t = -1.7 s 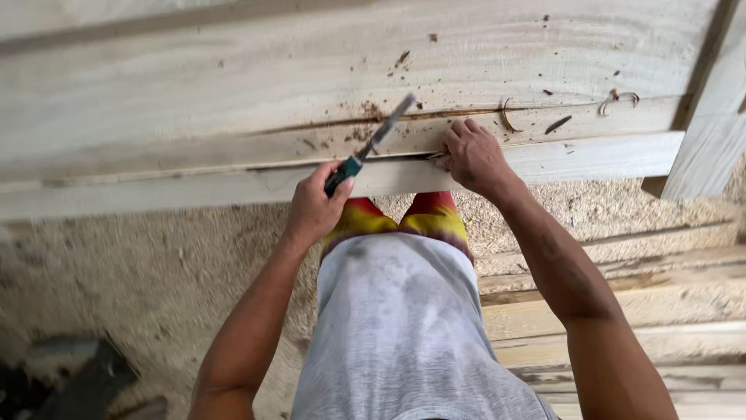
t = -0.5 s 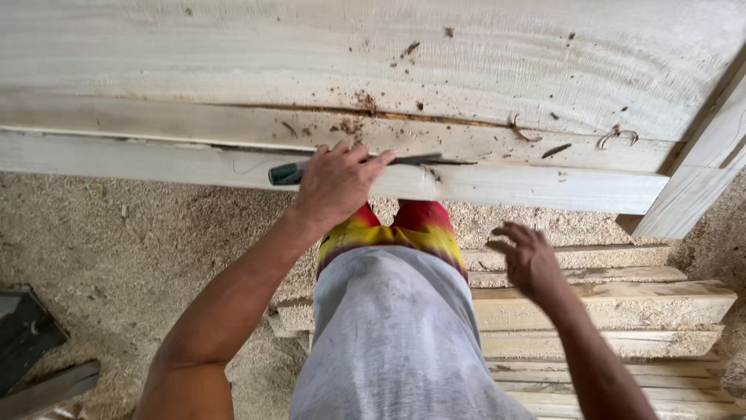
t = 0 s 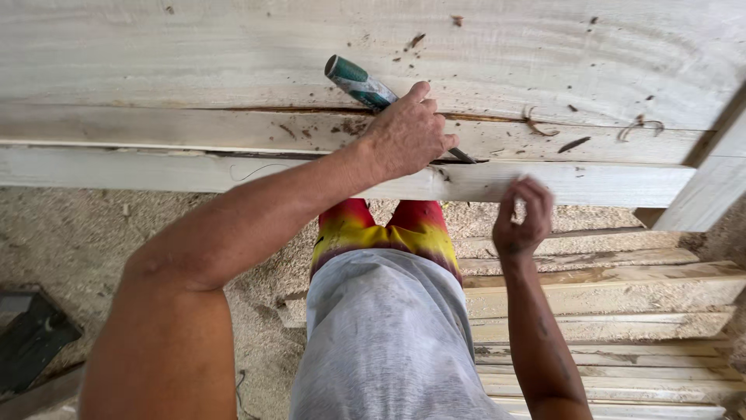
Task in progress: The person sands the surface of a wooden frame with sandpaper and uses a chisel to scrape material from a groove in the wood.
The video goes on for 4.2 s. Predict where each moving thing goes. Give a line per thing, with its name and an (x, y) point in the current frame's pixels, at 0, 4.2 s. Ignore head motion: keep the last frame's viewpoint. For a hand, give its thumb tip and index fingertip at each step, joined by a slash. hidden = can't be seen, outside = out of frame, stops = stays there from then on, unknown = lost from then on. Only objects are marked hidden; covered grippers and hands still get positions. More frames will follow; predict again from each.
green-handled chisel: (399, 110) (46, 121)
left hand: (428, 138)/(429, 137) (65, 142)/(60, 107)
right hand: (513, 190)/(512, 188) (398, 145)/(442, 127)

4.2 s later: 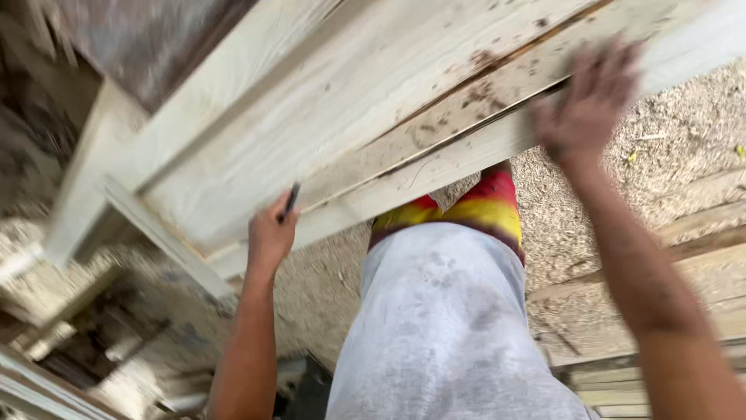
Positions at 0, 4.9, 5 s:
green-handled chisel: (288, 204) (383, 132) (421, 103)
left hand: (299, 213)/(292, 193) (441, 130)/(471, 116) (478, 108)/(514, 94)
right hand: (535, 101)/(577, 57) (650, 46)/(676, 35) (667, 54)/(720, 51)

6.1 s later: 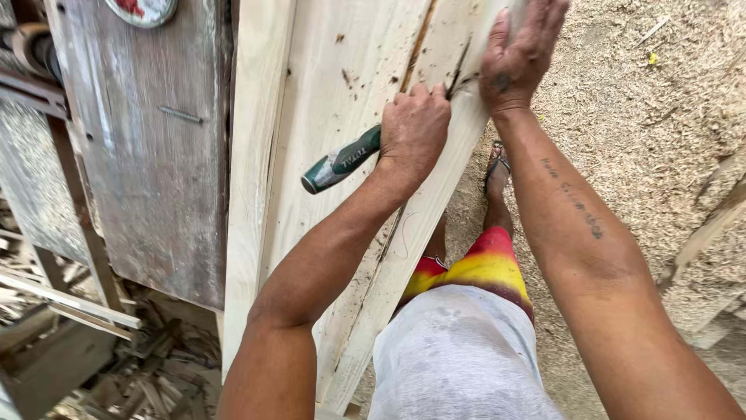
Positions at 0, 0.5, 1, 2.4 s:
green-handled chisel: (375, 140) (349, 160) (240, 191) (192, 147)
pale wooden panel frame: (350, 123) (350, 123) (350, 123) (364, 163)
left hand: (431, 105)/(431, 90) (415, 141)/(417, 139) (250, 153)/(258, 131) (373, 349)/(393, 331)
right hand: (507, 15)/outside (494, 22)/outside (464, 46)/outside outside

